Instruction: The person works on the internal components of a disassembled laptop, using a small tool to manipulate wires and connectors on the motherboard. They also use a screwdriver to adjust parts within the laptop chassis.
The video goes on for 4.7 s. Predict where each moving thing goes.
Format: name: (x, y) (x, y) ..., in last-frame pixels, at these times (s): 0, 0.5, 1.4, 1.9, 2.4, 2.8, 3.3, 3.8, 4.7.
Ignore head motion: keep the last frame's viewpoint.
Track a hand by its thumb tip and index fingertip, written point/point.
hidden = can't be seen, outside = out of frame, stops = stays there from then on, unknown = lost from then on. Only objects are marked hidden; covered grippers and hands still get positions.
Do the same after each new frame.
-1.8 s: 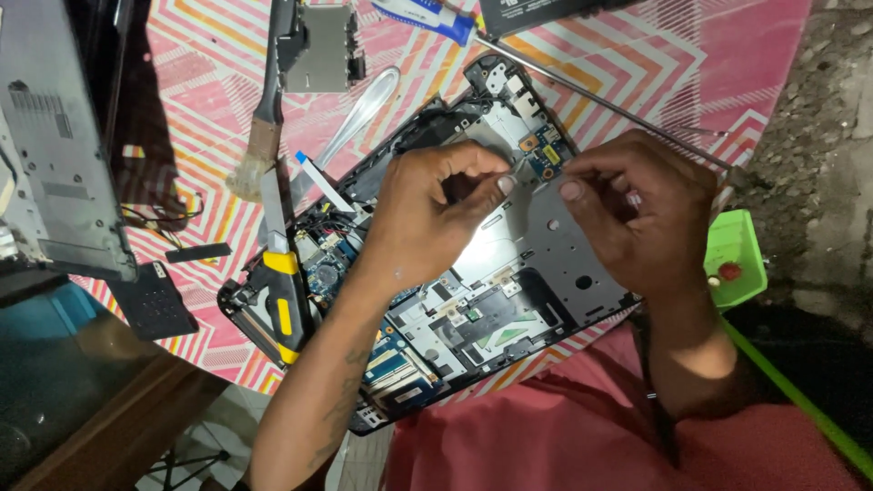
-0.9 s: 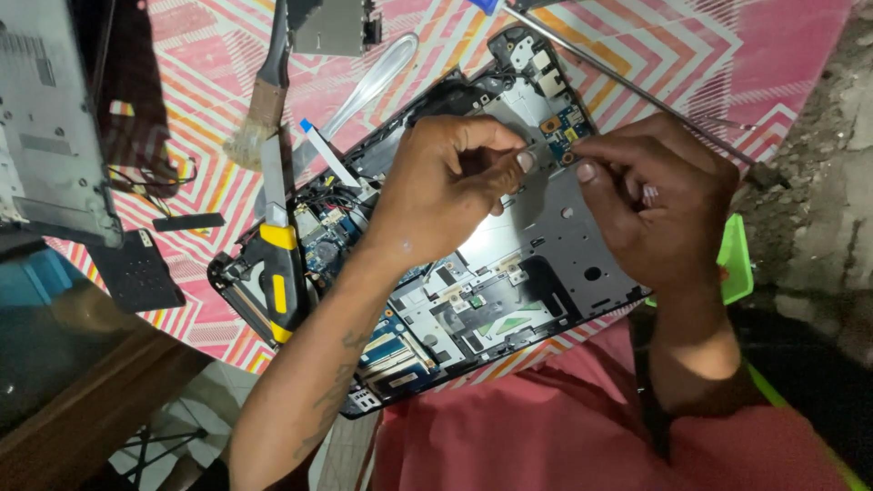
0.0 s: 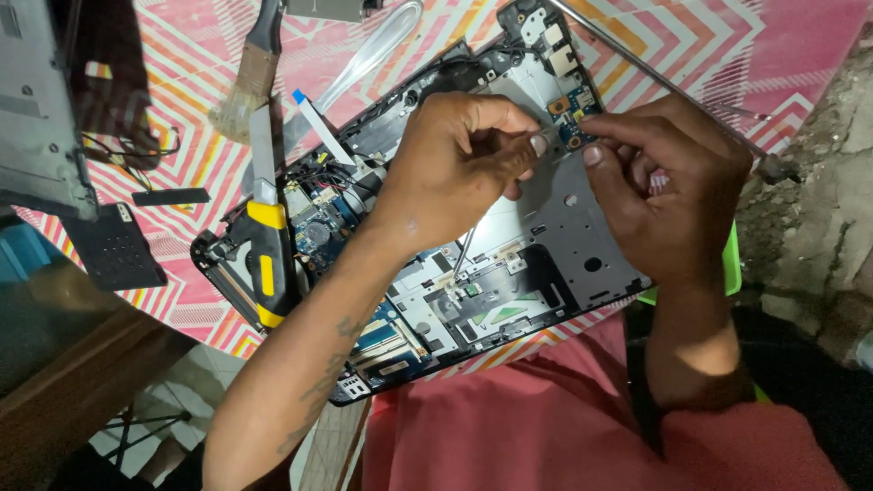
long white ribbon cable: (480, 218) (484, 223) (493, 221) (492, 223) (494, 220) (514, 181) (509, 196) stops
left hand: (541, 142)/(544, 163) (512, 157)/(540, 163) (535, 134)/(551, 146) (530, 132)/(544, 151) (536, 126)/(527, 163) (489, 194)/(493, 171) (486, 354)/(466, 296) (455, 364)/(439, 313) (443, 358)/(439, 317)
right hand: (594, 136)/(586, 121) (593, 136)/(581, 116) (594, 136)/(582, 117) (604, 138)/(572, 122) (618, 125)/(593, 117) (598, 135)/(587, 131) (584, 135)/(567, 123) (576, 138)/(573, 129) (571, 136)/(571, 130)

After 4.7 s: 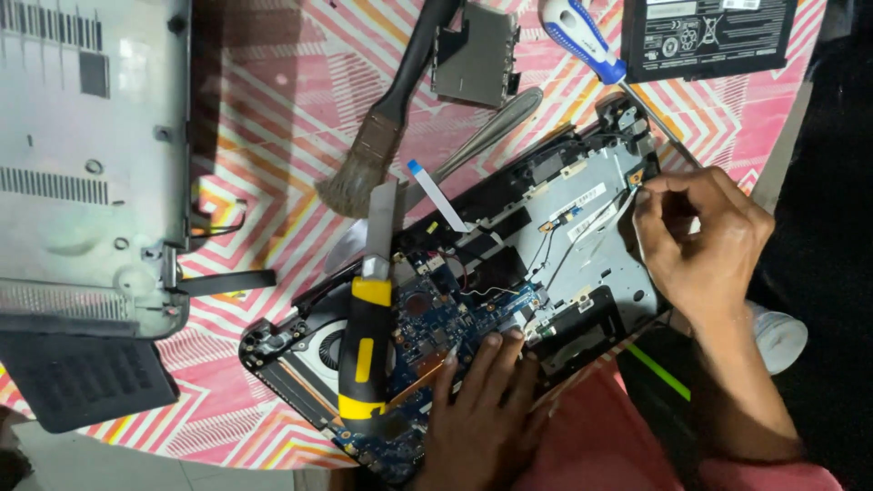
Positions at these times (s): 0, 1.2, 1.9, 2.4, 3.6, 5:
short white ribbon cable: hidden (522, 363) (524, 359) (526, 352) (516, 321) (530, 299)
left hand: (555, 401)/(533, 363) (525, 473)/(513, 447) (530, 460)/(521, 442) (527, 441)/(519, 434) (522, 415)/(510, 412) (563, 407)/(558, 404)
right hand: (656, 198)/(651, 193) (542, 348)/(522, 352) (553, 340)/(534, 351) (553, 339)/(536, 336) (547, 323)/(541, 319) (564, 296)/(562, 300)

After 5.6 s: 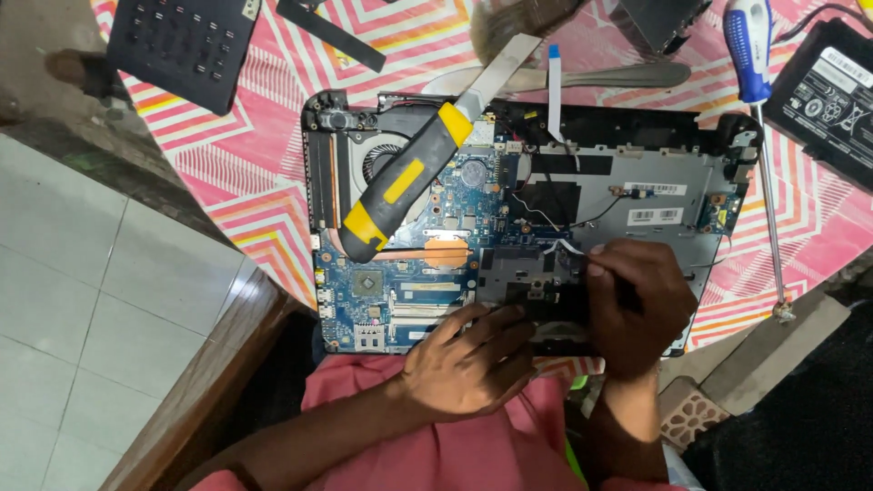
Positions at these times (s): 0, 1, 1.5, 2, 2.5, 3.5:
short white ribbon cable: (565, 244) (558, 238) (561, 262) (593, 259) (595, 263) (599, 270)
left hand: (535, 357)/(532, 349) (533, 351)/(527, 355) (534, 354)/(529, 354) (575, 361)/(557, 347) (581, 355)/(568, 345) (568, 370)/(546, 359)
right hand: (599, 259)/(595, 254) (578, 257)/(580, 251) (592, 260)/(595, 257) (590, 269)/(604, 243) (596, 270)/(612, 262) (601, 279)/(600, 263)

